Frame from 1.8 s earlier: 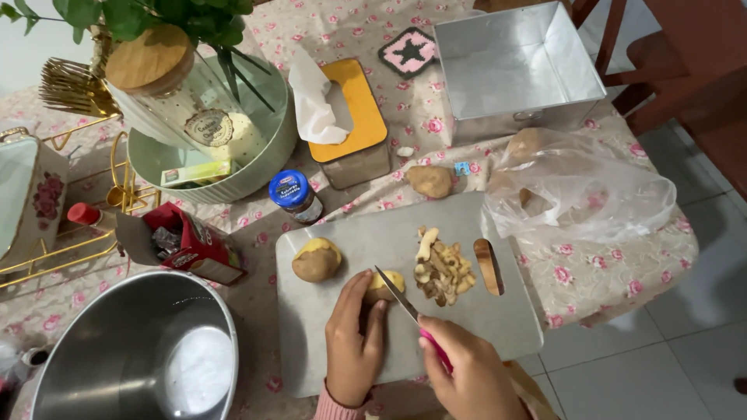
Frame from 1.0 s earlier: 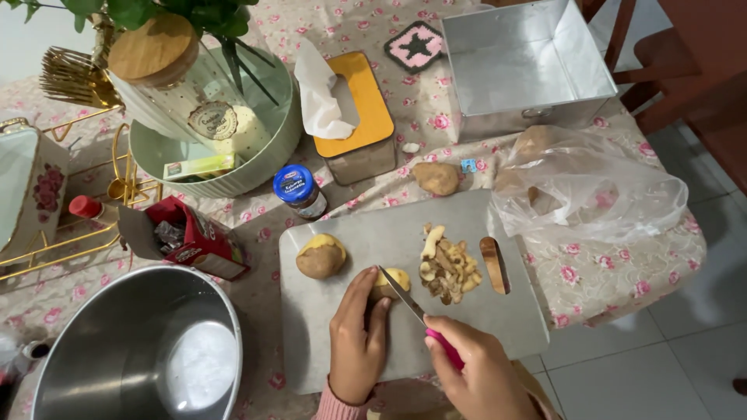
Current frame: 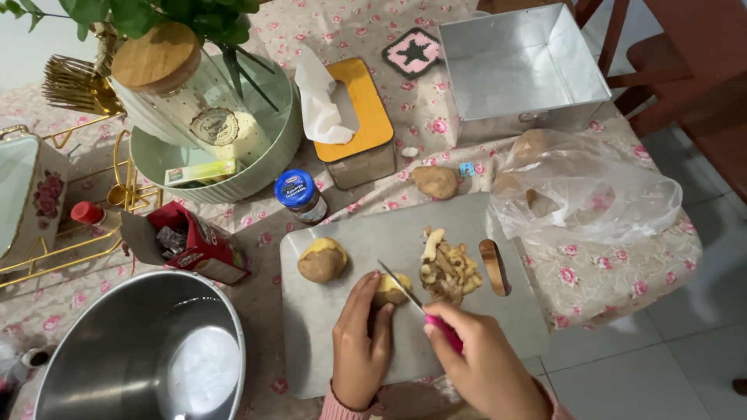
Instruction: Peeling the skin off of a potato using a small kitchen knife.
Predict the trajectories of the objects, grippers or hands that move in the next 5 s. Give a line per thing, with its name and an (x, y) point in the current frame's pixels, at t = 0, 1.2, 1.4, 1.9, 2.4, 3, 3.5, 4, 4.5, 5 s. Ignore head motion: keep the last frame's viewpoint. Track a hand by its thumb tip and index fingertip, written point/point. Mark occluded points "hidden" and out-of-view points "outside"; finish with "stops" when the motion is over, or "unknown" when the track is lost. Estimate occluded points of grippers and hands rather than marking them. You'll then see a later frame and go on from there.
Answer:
small knife with pink handle: (420, 308) (427, 301) (433, 304) (436, 309) (446, 304) (451, 299) (415, 306) stops
small partly peeled potato: (391, 289) (392, 293) (392, 291) (392, 291) (393, 292) (392, 299) (378, 305) (381, 303) stops
left hand: (387, 307)/(375, 276) (390, 308)/(377, 282) (389, 307)/(376, 279) (389, 306)/(376, 277) (390, 307)/(377, 278) (397, 313)/(378, 287) stops
right hand: (428, 331)/(425, 315) (430, 317)/(431, 310) (438, 320)/(438, 311) (440, 332)/(441, 271) (448, 332)/(457, 263) (456, 321)/(454, 285) (429, 337)/(421, 308) (430, 343)/(418, 319) stops

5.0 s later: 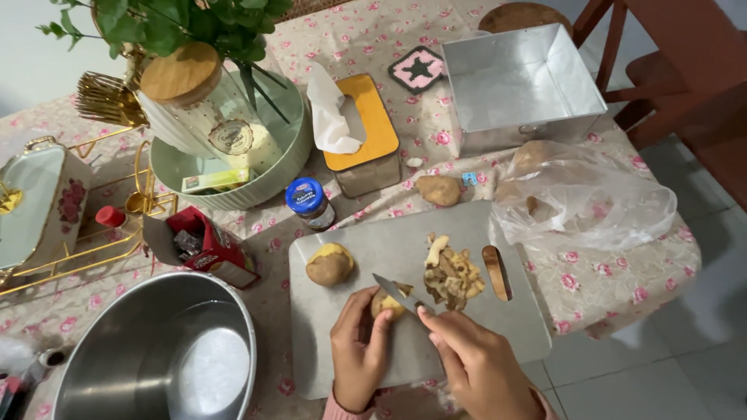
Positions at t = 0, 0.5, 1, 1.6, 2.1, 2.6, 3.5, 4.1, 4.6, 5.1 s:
small knife with pink handle: (417, 308) (413, 298) (413, 311) (417, 311) (428, 298) (430, 298) (410, 311) (412, 316) (435, 295) (409, 316)
left hand: (388, 312)/(380, 290) (392, 315)/(382, 292) (379, 309)/(374, 287) (383, 314)/(378, 290) (382, 313)/(381, 291) (381, 320)/(376, 291) (386, 324)/(368, 302) stops
right hand: (437, 336)/(423, 311) (430, 328)/(419, 302) (433, 342)/(421, 317) (433, 339)/(423, 313) (437, 326)/(432, 299) (442, 323)/(436, 298) (430, 343)/(419, 319) (431, 348)/(421, 325) (447, 324)/(442, 296) (429, 348)/(417, 324)

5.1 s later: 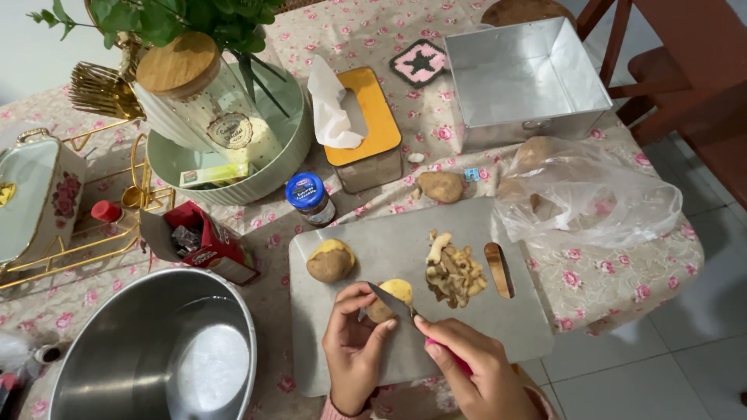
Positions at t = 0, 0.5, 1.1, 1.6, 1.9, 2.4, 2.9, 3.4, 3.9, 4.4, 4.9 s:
small knife with pink handle: (412, 314) (424, 296) (416, 303) (414, 311) (422, 304) (410, 313) (416, 304) (430, 304) (451, 305) (433, 319) (434, 317)
left hand: (392, 321)/(374, 296) (393, 324)/(377, 298) (385, 317)/(373, 289) (370, 312)/(378, 288) (365, 310)/(378, 289) (384, 320)/(380, 291) (387, 322)/(384, 294) (396, 330)/(381, 298) (402, 328)/(373, 281) (388, 314)/(372, 274) (379, 300)/(387, 276)
right hand: (432, 346)/(420, 323) (439, 325)/(433, 299) (430, 333)/(425, 306) (429, 342)/(421, 317) (433, 333)/(426, 305) (428, 342)/(420, 321) (434, 335)/(421, 308) (445, 334)/(435, 306) (466, 334)/(459, 306) (448, 348)/(437, 322) (449, 348)/(439, 319)

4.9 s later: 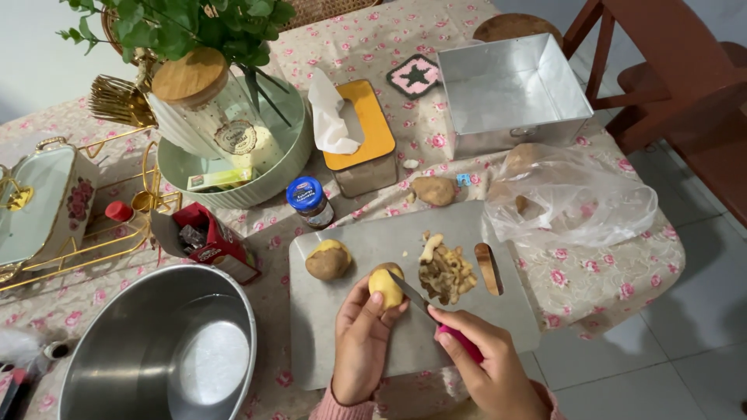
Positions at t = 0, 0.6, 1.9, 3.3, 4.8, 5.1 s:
small knife with pink handle: (428, 309) (424, 309) (425, 309) (412, 306) (411, 309) (408, 299)
left hand: (376, 293)/(384, 272) (398, 306)/(380, 269) (403, 309)/(383, 285) (403, 307)/(386, 290) (398, 305)/(379, 289) (398, 302)/(374, 278)
right hand: (442, 338)/(432, 311) (437, 338)/(428, 310) (437, 338)/(428, 312) (431, 337)/(418, 310) (428, 333)/(419, 311) (424, 324)/(414, 302)

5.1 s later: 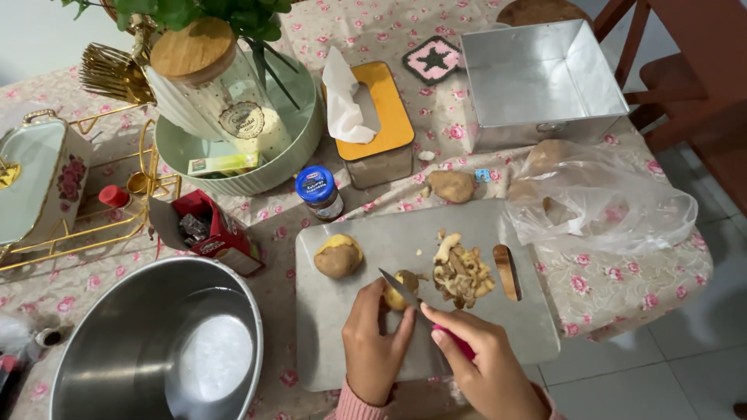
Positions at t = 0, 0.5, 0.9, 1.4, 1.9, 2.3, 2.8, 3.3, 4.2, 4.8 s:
small knife with pink handle: (420, 306) (415, 303) (414, 301) (417, 299) (418, 311) (420, 311) (427, 295) (422, 306) (418, 295) (430, 292)
left hand: (408, 308)/(384, 282) (407, 305)/(393, 284) (407, 307)/(393, 296) (407, 304)/(392, 289) (408, 311)/(390, 296) (408, 309)/(393, 296) (408, 310)/(391, 293) (407, 305)/(389, 281) stops
right hand: (436, 333)/(427, 309) (430, 330)/(421, 304) (431, 332)/(419, 302) (432, 329)/(424, 302) (436, 340)/(426, 313) (437, 337)/(427, 313) (438, 316)/(431, 295) (437, 334)/(429, 311) (431, 318)/(422, 296) (443, 318)/(434, 292)

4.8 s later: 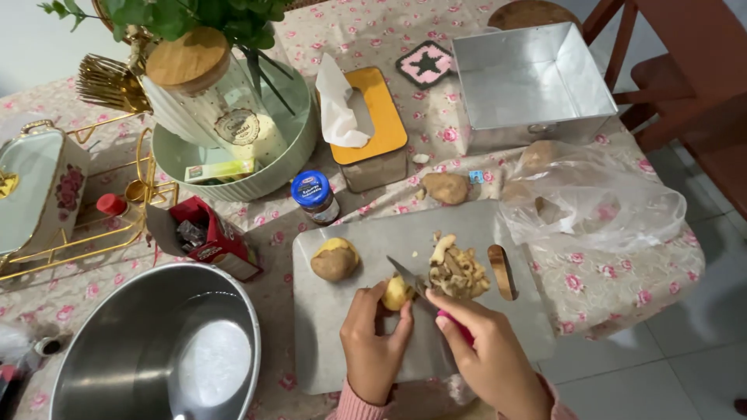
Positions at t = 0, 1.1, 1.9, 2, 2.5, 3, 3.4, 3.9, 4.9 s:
small knife with pink handle: (427, 293) (421, 299) (420, 294) (420, 290) (414, 307) stops
right hand: (441, 319)/(432, 293) (437, 327)/(425, 300) (430, 316)/(420, 293) (429, 312)/(421, 289) (429, 334)/(417, 306) stops

